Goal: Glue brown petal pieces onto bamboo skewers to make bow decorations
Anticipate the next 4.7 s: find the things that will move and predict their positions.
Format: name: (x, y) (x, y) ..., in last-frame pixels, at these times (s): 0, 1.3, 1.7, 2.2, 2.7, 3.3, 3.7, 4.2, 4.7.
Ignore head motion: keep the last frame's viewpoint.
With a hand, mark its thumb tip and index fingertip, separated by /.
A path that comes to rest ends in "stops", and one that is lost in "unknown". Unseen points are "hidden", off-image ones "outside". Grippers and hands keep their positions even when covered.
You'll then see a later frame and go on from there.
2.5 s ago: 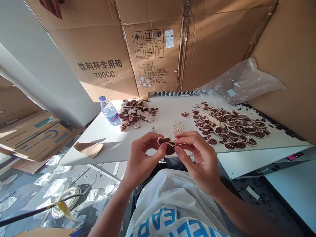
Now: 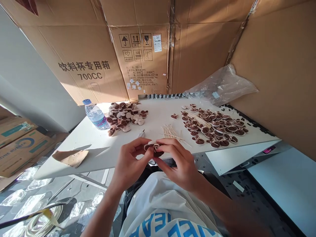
brown petal bow with white edging: (152, 148) (187, 133) hidden hidden hidden hidden hidden hidden hidden
thin cream-colored cord piece: hidden (176, 138) (173, 137) (173, 130) (191, 120) (172, 141) (171, 142) (166, 151) (164, 156)
left hand: (155, 147)/(156, 146) (144, 145)/(140, 144) (149, 147)/(146, 148) (153, 148)/(149, 150) (153, 148)/(151, 150) (161, 153)/(163, 154) (164, 155)/(161, 160) (163, 157)/(161, 163) (169, 164)/(161, 174)
right hand: (157, 155)/(155, 152) (181, 132)/(186, 137) (178, 141)/(183, 147) (180, 131)/(180, 133) (191, 121)/(190, 122) (182, 136)/(180, 138) (181, 138)/(179, 139) (170, 149)/(163, 146) (167, 150)/(168, 152)

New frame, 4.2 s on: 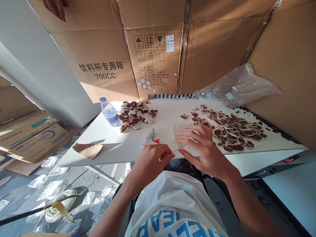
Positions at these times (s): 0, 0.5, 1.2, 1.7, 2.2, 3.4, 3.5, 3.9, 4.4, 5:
thin cream-colored cord piece: (178, 149) (176, 153) (169, 146) (170, 144) (173, 151) (179, 144) (180, 144) (182, 147) (179, 150) (180, 151)
left hand: (175, 154)/(172, 160) (181, 162)/(173, 171) (168, 148)/(171, 148) (164, 146)/(163, 150) (172, 157)/(170, 166) (176, 153)/(181, 150) (178, 154)/(182, 151) (181, 151)/(185, 152) (177, 152)/(180, 154) (183, 153)/(180, 155)
right hand: (182, 148)/(176, 144) (179, 148)/(179, 151) (174, 150)/(168, 154) (180, 151)/(175, 150) (180, 147)/(178, 150) (178, 143)/(183, 152) (179, 143)/(184, 152) (183, 150)/(183, 152) (182, 150)/(179, 154) (184, 154)/(184, 159)

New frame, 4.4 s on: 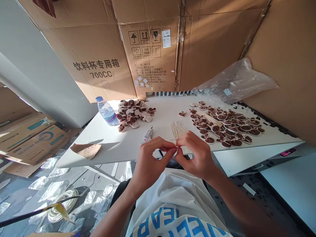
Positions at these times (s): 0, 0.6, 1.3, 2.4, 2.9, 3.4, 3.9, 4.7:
thin cream-colored cord piece: (177, 147) (178, 148) (176, 146) (172, 147) (173, 148) (172, 149) (171, 147) (170, 146)
left hand: (175, 150)/(178, 151) (180, 151)/(178, 153) (178, 148)/(176, 151) (173, 150)/(172, 151) (176, 149)/(172, 150) (172, 150)/(170, 150) (174, 147)/(170, 149) (171, 145)/(168, 147)
right hand: (180, 148)/(177, 152) (182, 151)/(182, 156) (177, 151)/(179, 151) (175, 152)/(176, 153) (175, 150)/(176, 150) (175, 151)/(176, 152) (173, 150)/(174, 149) (174, 149)/(174, 147)

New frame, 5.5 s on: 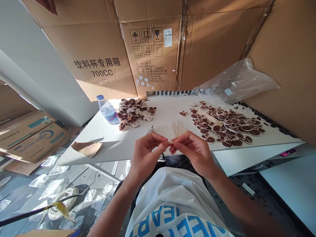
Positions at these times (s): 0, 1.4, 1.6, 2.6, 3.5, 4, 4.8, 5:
thin cream-colored cord piece: (171, 143) (173, 141) (174, 141) (172, 142) (172, 145) (172, 144) (175, 146) (176, 146)
left hand: (168, 143)/(167, 144) (171, 143)/(169, 144) (171, 142)/(168, 144) (169, 143)/(172, 145) (169, 145)/(169, 148) (169, 142)/(168, 145) (172, 149)/(173, 150) (174, 151)/(174, 151)
right hand: (174, 145)/(176, 145) (179, 142)/(179, 143) (180, 141)/(181, 142) (177, 145)/(171, 146) (178, 147)/(176, 150) stops

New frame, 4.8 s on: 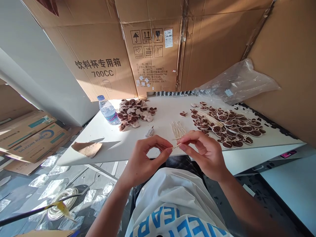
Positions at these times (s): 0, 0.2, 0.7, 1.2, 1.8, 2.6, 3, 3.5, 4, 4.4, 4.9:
thin cream-colored cord piece: (176, 146) (177, 147) (176, 145) (177, 147) (174, 145) (170, 146) (169, 148) (169, 148) (169, 149) (167, 147) (170, 146)
left hand: (173, 149)/(173, 151) (174, 152)/(175, 152) (178, 151)/(175, 149) (180, 153)/(177, 151) (179, 151)/(174, 151) (173, 149)/(174, 145) (174, 149)/(174, 147) (176, 150)/(176, 150) (172, 150)/(174, 148) (171, 151)/(171, 149) (175, 146)/(174, 147)
right hand: (181, 147)/(181, 144) (180, 146)/(181, 142) (178, 147)/(177, 144) (178, 148)/(179, 148) (178, 147)/(177, 144) (178, 148)/(174, 149) (178, 149)/(174, 147) (179, 152)/(174, 148) (178, 150)/(173, 148) (178, 150)/(173, 148) (181, 148)/(177, 148)

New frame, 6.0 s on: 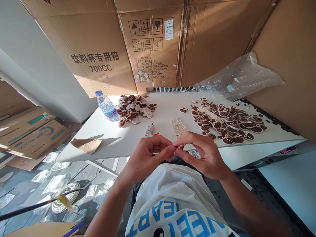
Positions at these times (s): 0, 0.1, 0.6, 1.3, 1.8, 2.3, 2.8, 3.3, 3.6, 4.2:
left hand: (179, 147)/(177, 153) (180, 148)/(178, 153) (179, 148)/(176, 154) (175, 146)/(176, 143) (177, 148)/(177, 144) (175, 144)/(173, 144) (181, 150)/(176, 147) (175, 145)/(175, 148) (174, 145)/(174, 147) (172, 144)/(173, 146)
right hand: (178, 153)/(174, 148) (178, 153)/(175, 151) (178, 152)/(179, 151) (177, 149)/(177, 137) (176, 152)/(177, 144) (177, 146)/(177, 145) (178, 145)/(178, 143) stops

